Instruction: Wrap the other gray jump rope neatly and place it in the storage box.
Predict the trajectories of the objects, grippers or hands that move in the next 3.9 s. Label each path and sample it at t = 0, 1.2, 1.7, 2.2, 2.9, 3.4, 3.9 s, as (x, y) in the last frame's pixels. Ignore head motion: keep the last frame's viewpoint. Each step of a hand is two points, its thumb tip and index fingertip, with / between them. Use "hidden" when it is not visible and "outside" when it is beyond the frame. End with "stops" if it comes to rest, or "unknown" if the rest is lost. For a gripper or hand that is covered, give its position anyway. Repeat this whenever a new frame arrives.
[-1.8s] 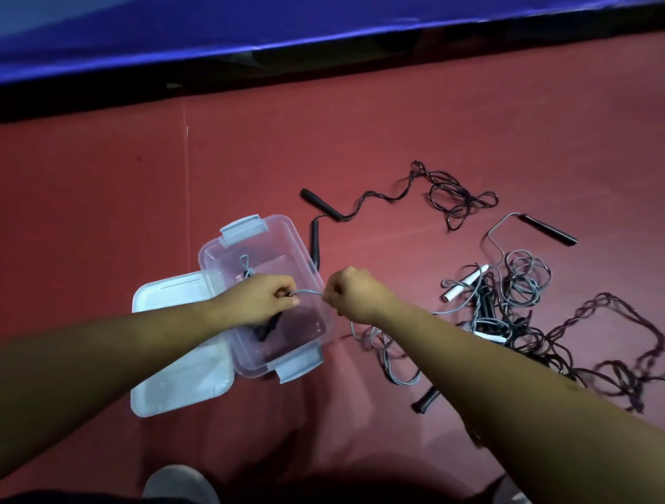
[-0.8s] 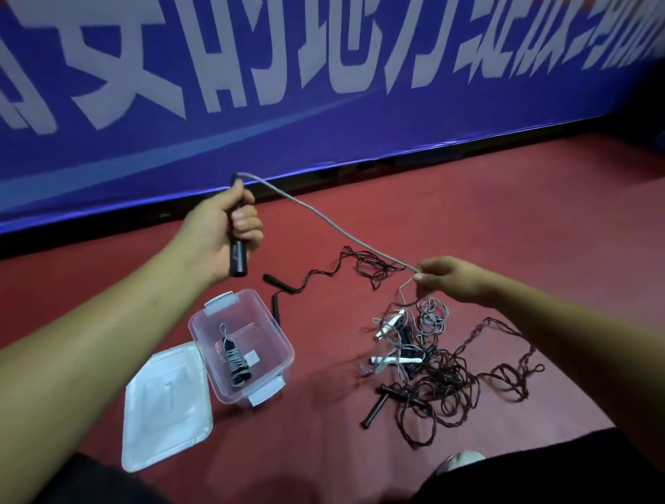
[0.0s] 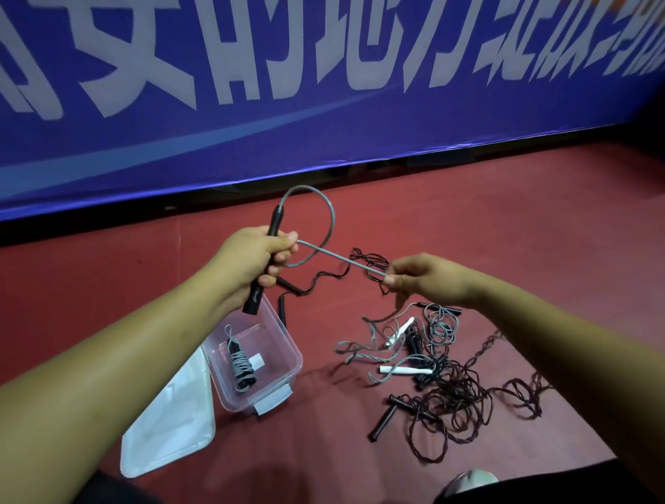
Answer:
gray jump rope with black handles: (327, 251) (314, 267) (329, 284) (310, 255) (327, 288) (340, 296) (329, 284)
left hand: (299, 239)/(294, 248) (265, 243)/(260, 257) (323, 269)/(333, 265) (280, 235)/(272, 248) (271, 244)/(268, 253) (344, 265)/(357, 264) (318, 237)/(310, 253)
right hand: (385, 280)/(394, 292) (385, 291)/(397, 300) (348, 285)/(357, 298) (381, 282)/(386, 292) (389, 292)/(395, 300) (352, 290)/(361, 300) (374, 278)/(373, 283)

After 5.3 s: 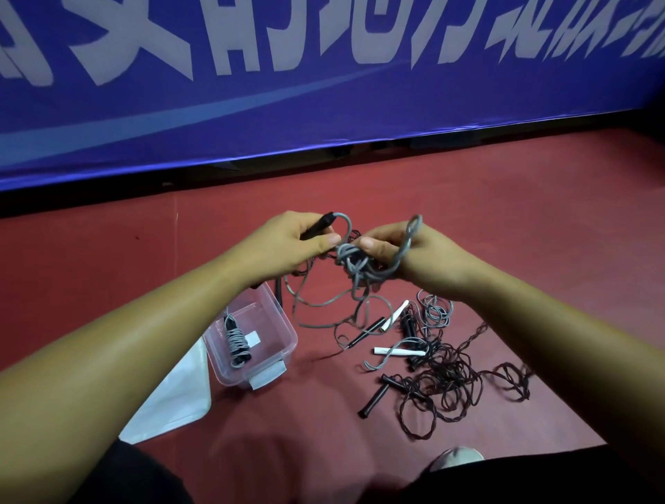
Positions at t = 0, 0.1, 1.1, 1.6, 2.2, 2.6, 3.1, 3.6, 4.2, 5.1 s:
gray jump rope with black handles: (351, 262) (354, 264) (313, 251) (328, 226) (328, 250) (317, 233) (323, 259) (339, 248) (319, 221) (337, 241)
left hand: (337, 240)/(327, 249) (331, 246)/(320, 251) (279, 217)/(268, 234) (315, 218)/(303, 232) (335, 232)/(333, 243) (275, 218)/(268, 228) (263, 240)/(256, 248) (317, 233)/(314, 238) (288, 203)/(278, 215) (256, 220)/(255, 225)
right hand: (358, 242)/(358, 262) (365, 250)/(364, 260) (410, 276)/(414, 276) (356, 240)/(343, 229) (340, 247)/(339, 225) (388, 245)/(392, 253) (429, 255)/(422, 251) (382, 292)/(347, 278) (376, 231)/(382, 249) (437, 272)/(439, 278)

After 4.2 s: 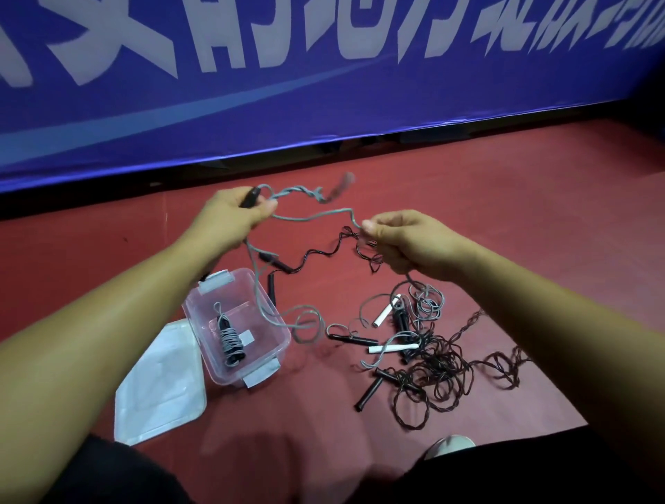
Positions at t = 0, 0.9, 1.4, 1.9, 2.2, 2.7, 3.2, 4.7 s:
gray jump rope with black handles: (306, 218) (326, 237) (323, 247) (320, 269) (311, 257) (308, 250) (305, 258) (345, 287)
left hand: (275, 201)/(265, 213) (244, 218)/(243, 223) (240, 219)/(244, 222) (257, 228)/(263, 231) (266, 230)/(253, 235) (192, 221)/(179, 231) (278, 219)/(273, 235) (366, 254)/(371, 239)
right hand: (362, 226)/(368, 244) (425, 266)/(428, 271) (399, 290)/(400, 291) (377, 292)/(371, 295) (394, 288)/(397, 294) (462, 277)/(462, 285) (431, 293)/(431, 293) (360, 277)/(360, 287)

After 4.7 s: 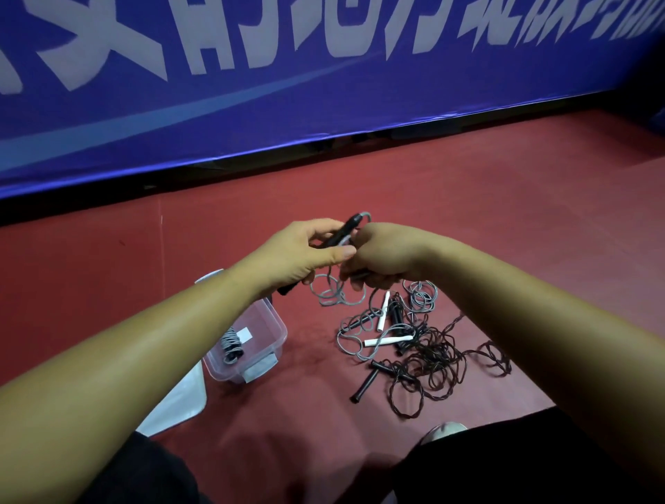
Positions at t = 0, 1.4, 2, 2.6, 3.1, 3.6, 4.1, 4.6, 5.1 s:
gray jump rope with black handles: (335, 281) (301, 241) (331, 245) (321, 200) (298, 263) (316, 266) (295, 231) (307, 265) (309, 272)
left hand: (353, 248)/(357, 233) (254, 202)/(246, 213) (305, 208)/(299, 207) (267, 189)/(266, 187) (290, 226)/(254, 239) (278, 189)/(271, 200) (295, 212)/(303, 197) (273, 199)/(273, 210) (327, 236)/(343, 252)
right hand: (349, 270)/(349, 280) (397, 255)/(405, 262) (342, 234)/(351, 250) (335, 238)/(342, 250) (347, 258)/(349, 271) (359, 252)/(368, 262) (333, 227)/(343, 245) (346, 241)/(354, 254) (350, 209)/(352, 205)

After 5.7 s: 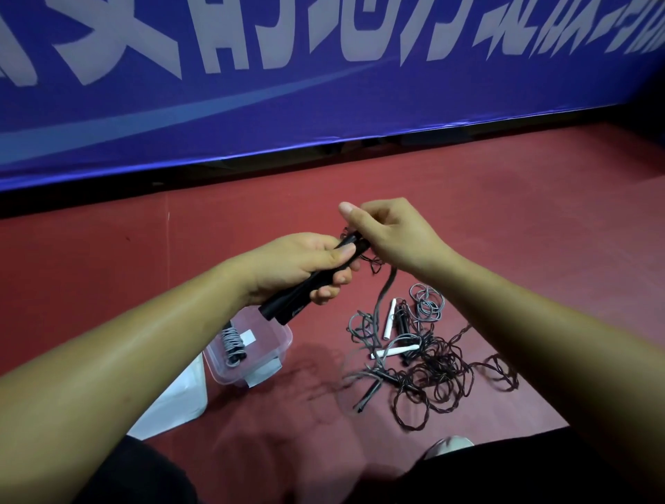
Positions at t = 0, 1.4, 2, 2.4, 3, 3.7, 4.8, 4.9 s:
gray jump rope with black handles: (338, 268) (319, 233) (306, 249) (295, 258) (282, 273) (287, 273) (354, 276) (354, 273)
left hand: (357, 249)/(358, 271) (281, 175)/(294, 176) (284, 167)/(315, 169) (244, 165)/(250, 177) (211, 189)/(207, 197) (215, 218)/(209, 217) (317, 329)/(300, 313) (329, 321)/(313, 304)
right hand: (341, 203)/(359, 241) (325, 241)/(323, 262) (305, 255)/(314, 282) (300, 274)/(308, 289) (341, 305)/(334, 317) (348, 303)/(358, 324) (416, 212)/(416, 219) (417, 213)/(417, 222)

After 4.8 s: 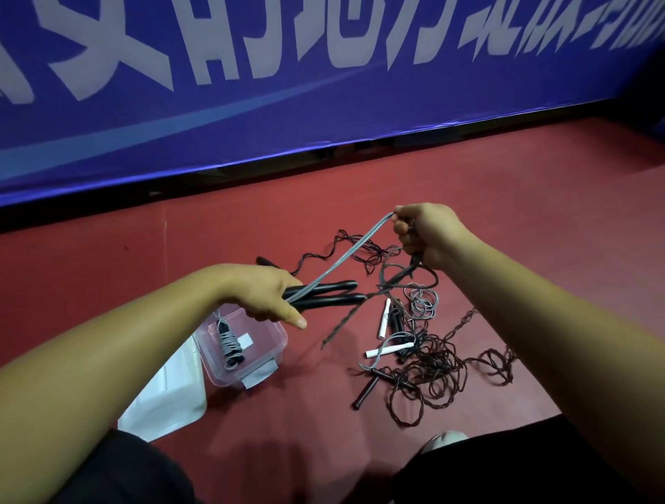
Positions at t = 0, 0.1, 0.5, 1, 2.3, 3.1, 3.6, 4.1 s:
gray jump rope with black handles: (338, 275) (338, 273) (301, 225) (309, 254) (320, 234) (311, 237) (339, 282) (325, 225)
left hand: (303, 328)/(287, 313) (314, 320)/(298, 303) (267, 205)/(248, 194) (257, 252)/(249, 241) (299, 248)/(313, 222) (270, 243)/(264, 234) (311, 306)/(300, 296) (308, 234)/(317, 193)
right hand: (397, 212)/(396, 219) (398, 214)/(397, 222) (354, 251)/(361, 265) (343, 263)/(347, 278) (340, 246)/(341, 269) (343, 240)/(344, 255) (365, 225)/(362, 238) (341, 238)/(343, 251)

